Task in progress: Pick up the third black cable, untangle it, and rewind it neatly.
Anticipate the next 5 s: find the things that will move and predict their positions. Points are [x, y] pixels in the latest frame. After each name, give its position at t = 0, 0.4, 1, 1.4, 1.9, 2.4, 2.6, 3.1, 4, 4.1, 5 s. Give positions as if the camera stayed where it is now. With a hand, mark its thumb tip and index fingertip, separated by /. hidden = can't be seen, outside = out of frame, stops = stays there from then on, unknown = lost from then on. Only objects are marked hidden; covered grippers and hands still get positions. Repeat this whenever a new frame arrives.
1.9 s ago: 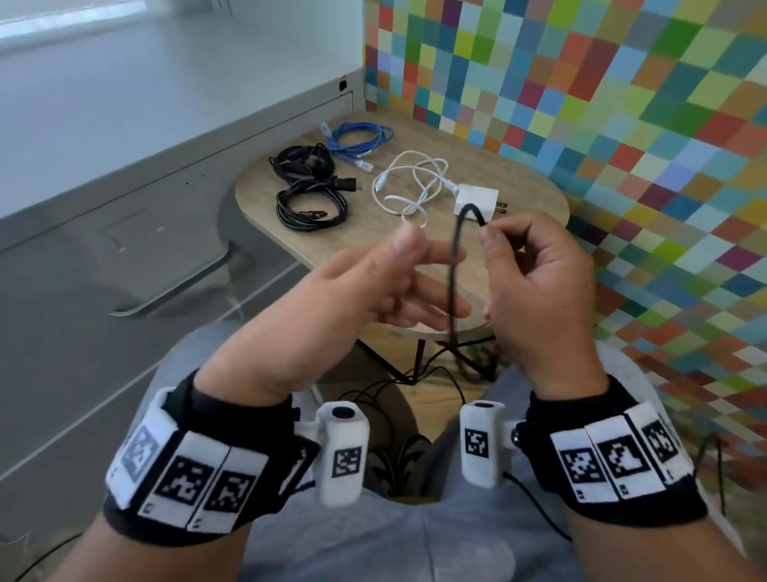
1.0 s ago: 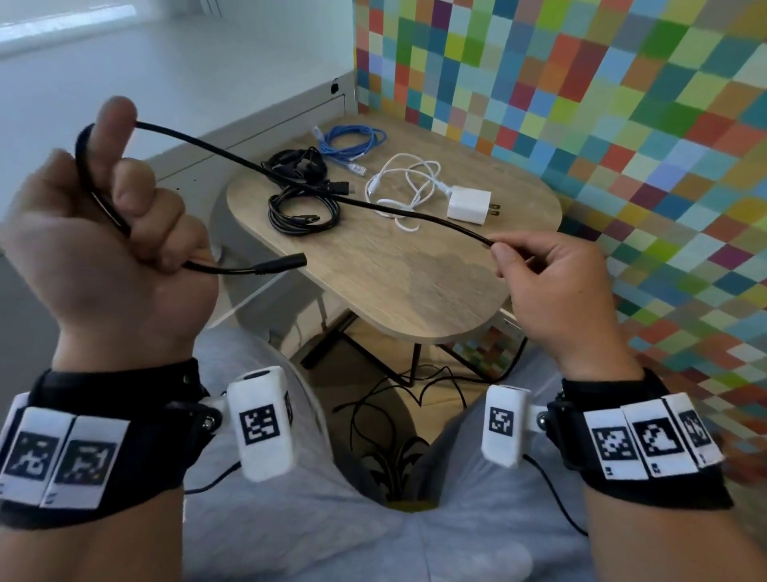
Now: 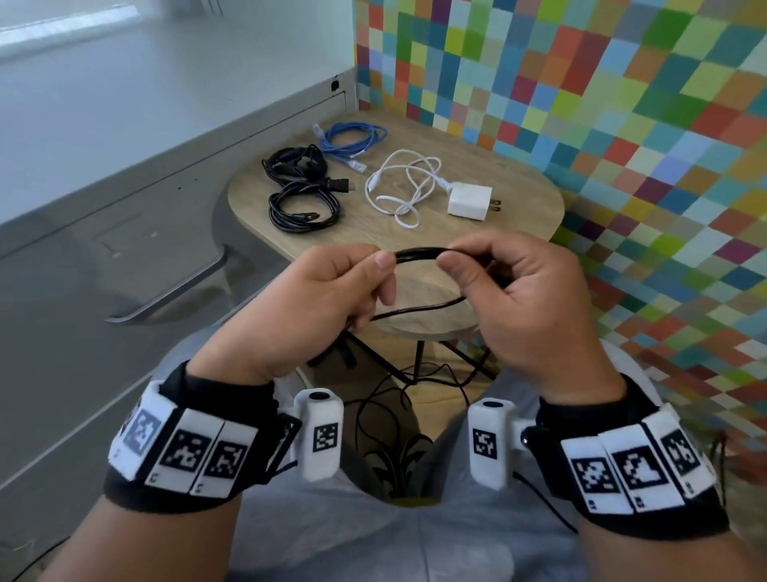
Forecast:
long black cable with barrel plug: [413, 256] [404, 269] [265, 191] [363, 217] [426, 292] [392, 277] [374, 267] [388, 272] [412, 252] [414, 259] [394, 283]
left hand: [389, 252]/[390, 306] [357, 224]/[403, 247] [191, 168]/[179, 184] [359, 216]/[368, 249] [413, 287]/[403, 332] [335, 213]/[326, 254] [317, 198]/[325, 238] [339, 211]/[340, 245] [408, 252]/[409, 288] [406, 253]/[404, 291] [351, 218]/[346, 265]
right hand: [442, 256]/[438, 259] [453, 240]/[439, 245] [470, 254]/[460, 246] [410, 287]/[399, 281] [407, 309]/[431, 301] [404, 282]/[406, 230] [409, 274]/[387, 235] [428, 256]/[404, 255] [397, 303]/[391, 307] [394, 306]/[398, 299] [430, 260]/[423, 271]

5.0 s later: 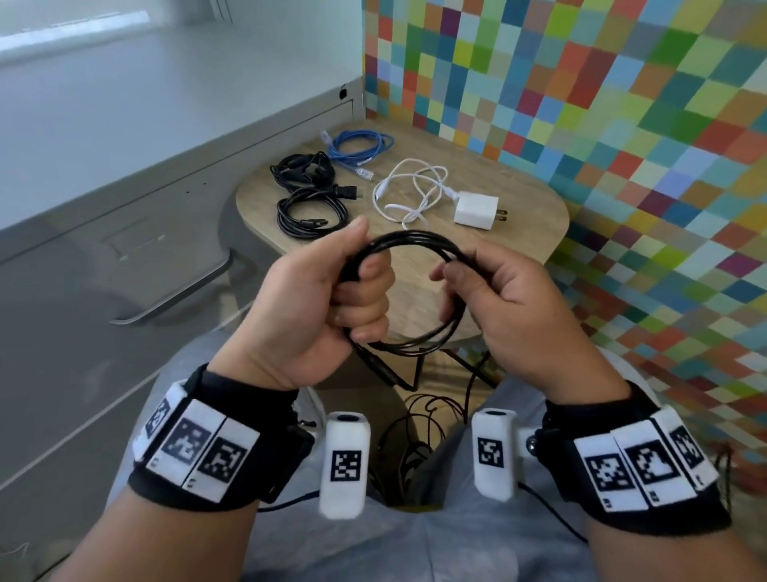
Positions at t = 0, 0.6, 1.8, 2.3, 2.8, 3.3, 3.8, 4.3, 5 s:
long black cable with barrel plug: [405, 292] [322, 213] [434, 332] [238, 173] [415, 240] [430, 312] [429, 331] [272, 179] [444, 304]
left hand: [365, 226]/[360, 273] [283, 177]/[301, 219] [409, 271]/[404, 319] [166, 140]/[182, 163] [414, 254]/[405, 281] [415, 264]/[408, 332] [409, 273]/[414, 328] [193, 142]/[219, 163] [433, 274]/[418, 319]
right hand: [441, 269]/[433, 280] [432, 308]/[429, 303] [435, 276]/[427, 273] [502, 248]/[504, 236] [407, 317]/[399, 315] [418, 330]/[413, 257] [420, 299]/[412, 291] [539, 230]/[533, 226] [422, 309]/[443, 272]

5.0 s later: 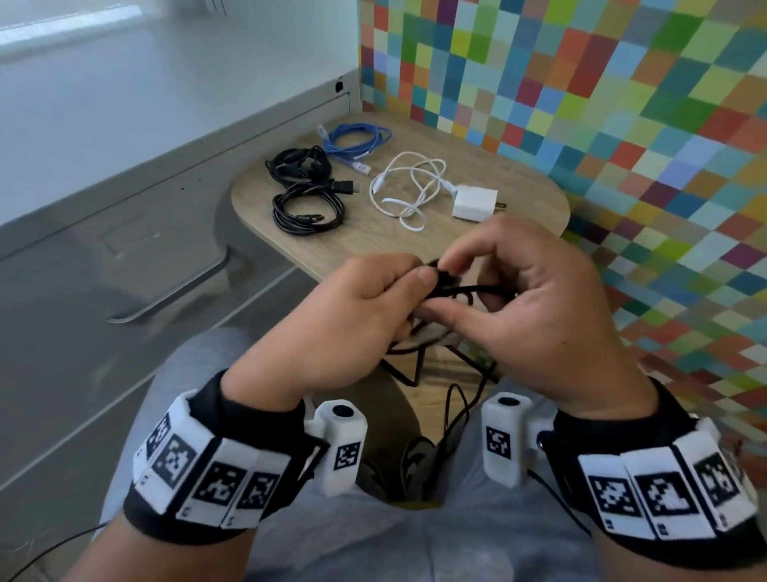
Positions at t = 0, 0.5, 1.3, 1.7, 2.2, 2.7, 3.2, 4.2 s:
long black cable with barrel plug: [441, 300] [436, 341] [334, 209] [412, 257] [361, 285] [349, 239] [385, 219] [323, 206]
left hand: [429, 269]/[414, 316] [441, 326]/[405, 346] [332, 203]/[338, 227] [416, 263]/[397, 291] [335, 267]/[327, 286] [273, 179]/[286, 227] [404, 236]/[411, 257] [355, 216]/[365, 217]
right hand: [418, 305]/[440, 267] [429, 296]/[423, 309] [418, 294]/[411, 296] [396, 312]/[401, 318] [470, 268]/[482, 270] [517, 226]/[489, 228] [414, 315]/[409, 326] [422, 313]/[417, 314]

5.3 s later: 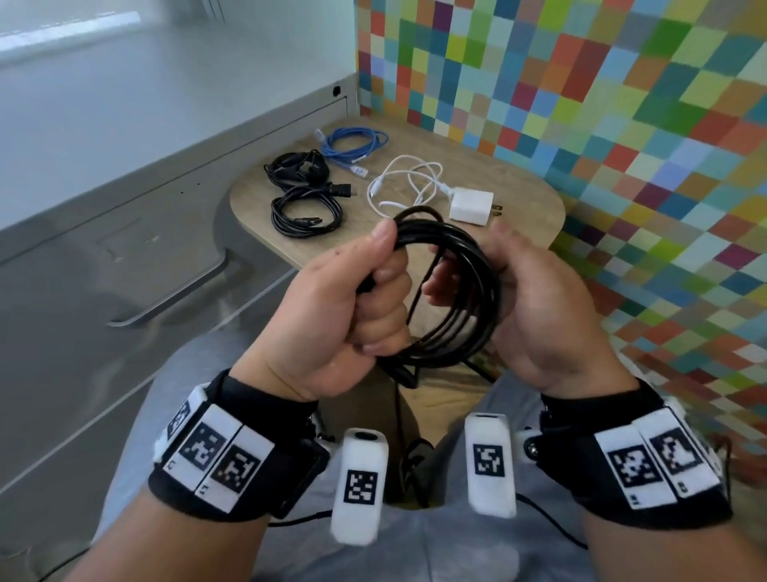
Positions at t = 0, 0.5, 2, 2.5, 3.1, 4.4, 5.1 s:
long black cable with barrel plug: [431, 294] [421, 289] [343, 244] [368, 226] [393, 239] [409, 238] [370, 227]
left hand: [389, 221]/[376, 280] [398, 232]/[386, 280] [300, 194]/[307, 240] [277, 181]/[304, 233] [319, 200]/[348, 250] [356, 202]/[386, 235] [313, 195]/[332, 237]
right hand: [492, 219]/[437, 254] [433, 281]/[425, 263] [506, 230]/[482, 247] [435, 257]/[417, 253] [426, 271]/[409, 258] [404, 280]/[416, 224] [406, 265]/[424, 237]

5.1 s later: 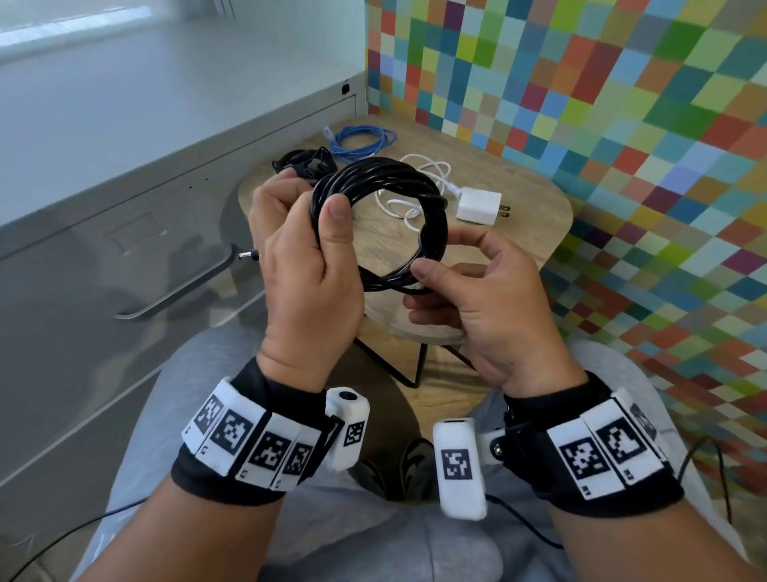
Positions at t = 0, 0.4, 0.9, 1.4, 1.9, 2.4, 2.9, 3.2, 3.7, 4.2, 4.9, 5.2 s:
long black cable with barrel plug: [380, 224] [364, 220] [363, 197] [426, 231] [390, 327] [384, 347] [403, 323] [409, 294] [409, 284] [418, 298] [400, 274] [403, 262]
left hand: [324, 192]/[342, 234] [302, 185]/[311, 234] [291, 181]/[325, 215] [388, 269]/[405, 266] [397, 289]/[400, 268] [426, 318]/[411, 329] [397, 255]/[389, 304] [383, 222]/[389, 270] [374, 210]/[386, 261] [417, 231]/[413, 269] [377, 210]/[385, 251] [382, 219]/[391, 233]
right hand: [415, 263]/[433, 236] [451, 252]/[433, 224] [386, 275]/[370, 286] [465, 238]/[446, 270] [406, 311]/[422, 332] [398, 343]/[405, 337] [426, 267]/[424, 248] [444, 242]/[414, 244] [418, 271]/[403, 250] [414, 282]/[410, 280] [420, 289]/[423, 250] [450, 266]/[458, 241]

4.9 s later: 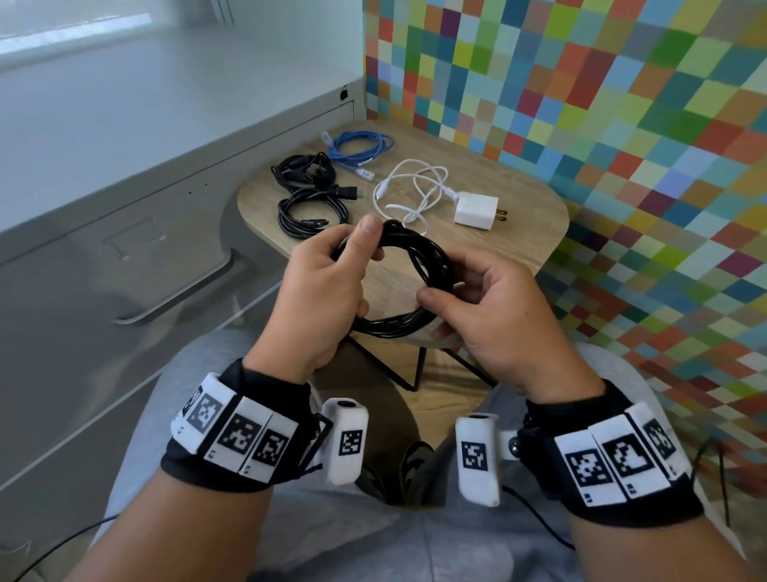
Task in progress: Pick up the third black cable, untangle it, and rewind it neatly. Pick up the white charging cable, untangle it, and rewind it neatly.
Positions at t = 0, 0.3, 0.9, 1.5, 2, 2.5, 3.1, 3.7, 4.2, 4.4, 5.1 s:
long black cable with barrel plug: [398, 278] [401, 267] [407, 267] [408, 278] [387, 253] [385, 252] [403, 185] stops
white charging cable with adapter: [431, 198] [431, 198] [431, 198] [431, 198] [431, 196] [438, 204] [542, 161] [445, 227] [423, 250] [413, 246] [450, 266]
left hand: [374, 215]/[383, 255] [380, 224]/[388, 237] [364, 234]/[371, 235] [369, 264]/[371, 232] [354, 249]/[354, 226] [384, 288]/[384, 265] [440, 241]/[436, 224] [417, 262]/[420, 227] [400, 243]/[412, 270] [382, 227]/[389, 258] [395, 233]/[408, 225]
right hand: [418, 292]/[421, 254] [447, 270]/[455, 246] [468, 258]/[457, 237] [466, 271]/[458, 254] [452, 199]/[444, 169] [440, 215]/[440, 207] [500, 167]/[504, 172] [435, 237]/[419, 219] [467, 250]/[456, 236] [475, 248]/[478, 206] [503, 224]/[495, 242]

